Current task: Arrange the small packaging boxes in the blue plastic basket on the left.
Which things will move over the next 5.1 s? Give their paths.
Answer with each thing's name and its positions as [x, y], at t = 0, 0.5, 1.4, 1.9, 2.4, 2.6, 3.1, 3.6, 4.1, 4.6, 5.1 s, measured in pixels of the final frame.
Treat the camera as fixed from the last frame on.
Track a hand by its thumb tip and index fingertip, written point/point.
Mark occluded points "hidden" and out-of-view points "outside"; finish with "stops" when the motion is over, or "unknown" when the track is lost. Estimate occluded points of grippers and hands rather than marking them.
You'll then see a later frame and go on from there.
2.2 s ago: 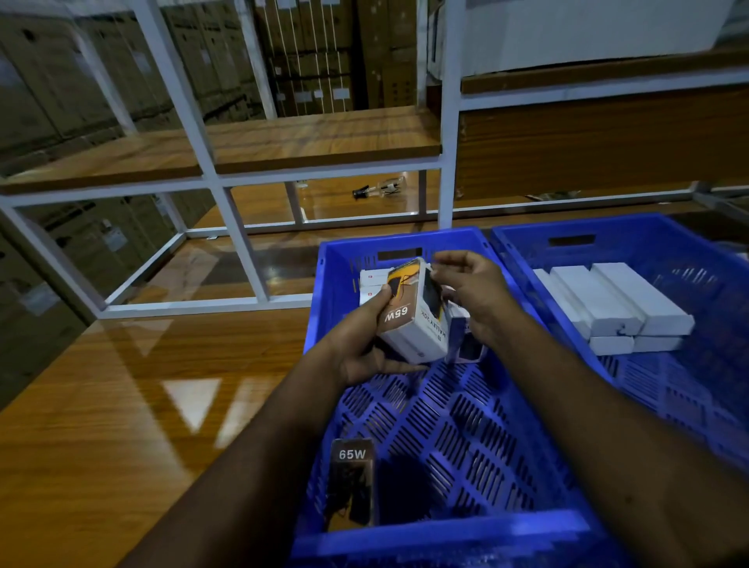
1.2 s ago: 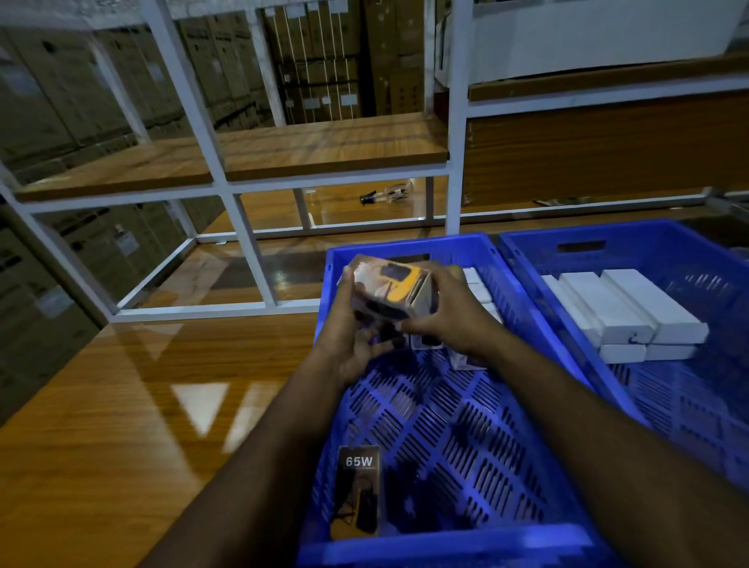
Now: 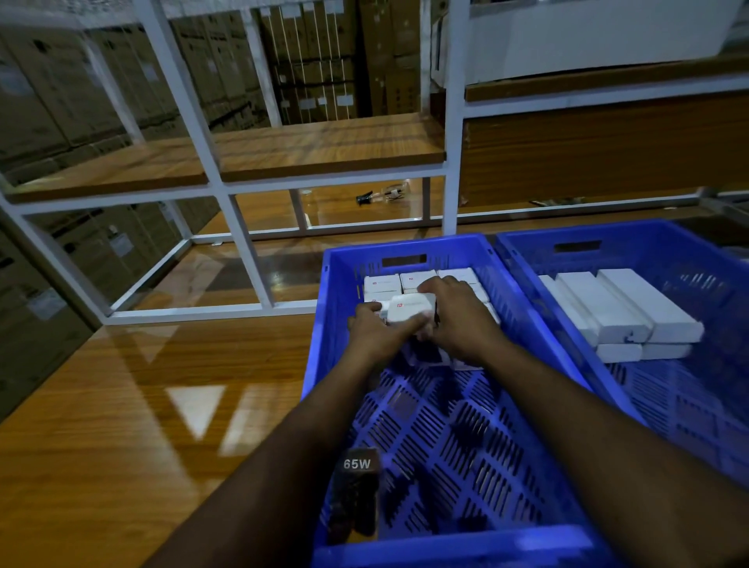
white and orange 65W charger box: [411, 314] [427, 340] stops
white and orange 65W charger box: [356, 495] [356, 495] [356, 495] [369, 497] [379, 489] [382, 484] [383, 379] [393, 318] [381, 307] [386, 311] [378, 310]
left hand: [423, 311]/[375, 302] [357, 286]/[336, 279] [349, 331]/[347, 318] [348, 331]/[346, 319] [348, 332]/[347, 320] [349, 333]/[347, 321] [366, 316]/[354, 306] [420, 340]/[370, 301] [354, 296]/[388, 302] [365, 299]/[395, 306] [398, 329]/[351, 290]
right hand: [423, 332]/[421, 287] [452, 336]/[438, 304] [359, 415]/[353, 404] [345, 467]/[355, 458] [350, 447]/[379, 465] [362, 439]/[378, 463] [393, 341]/[396, 343] [403, 291]/[416, 283] [408, 273]/[402, 274] [409, 280]/[399, 275] [385, 316]/[392, 277]

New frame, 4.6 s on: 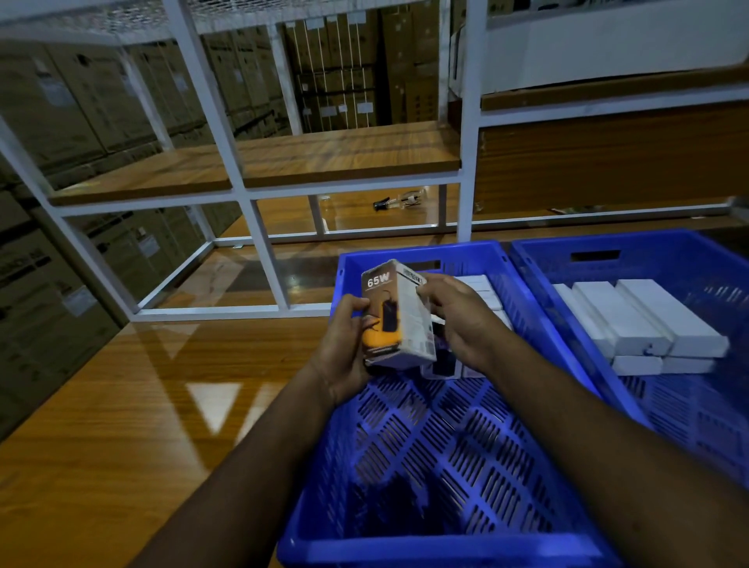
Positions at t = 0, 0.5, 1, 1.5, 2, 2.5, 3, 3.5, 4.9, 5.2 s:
white and orange 65W charger box: [397, 315] [391, 313] [390, 332] [400, 337] [393, 342] stops
left hand: [377, 303]/[407, 311] [409, 333]/[364, 294] [388, 340]/[359, 294] [403, 346]/[384, 323] [419, 319]/[401, 298] [431, 325]/[417, 300] [434, 322]/[424, 297] [435, 322]/[423, 299] [435, 315]/[422, 292] [440, 309]/[427, 289]
right hand: [421, 285]/[411, 280] [397, 320]/[404, 282] [411, 334]/[397, 299] [413, 339]/[409, 309] [443, 313]/[457, 292] [443, 316]/[457, 293] [443, 315]/[457, 293] [441, 327]/[460, 292] [443, 313]/[459, 293] [447, 301]/[465, 277]

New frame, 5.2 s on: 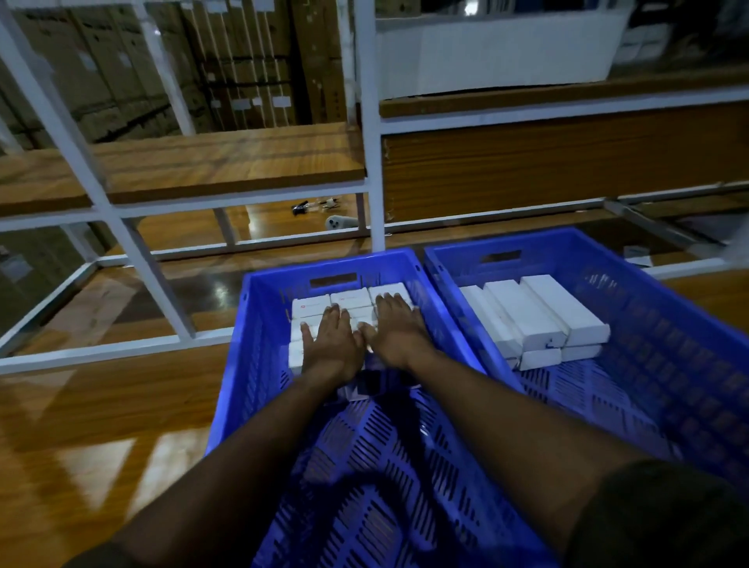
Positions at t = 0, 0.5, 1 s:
left hand: [357, 327]/[343, 305] [490, 297]/[480, 271] [511, 344]/[495, 320]
right hand: [361, 320]/[380, 290] [491, 278]/[500, 266] [525, 339]/[525, 310]

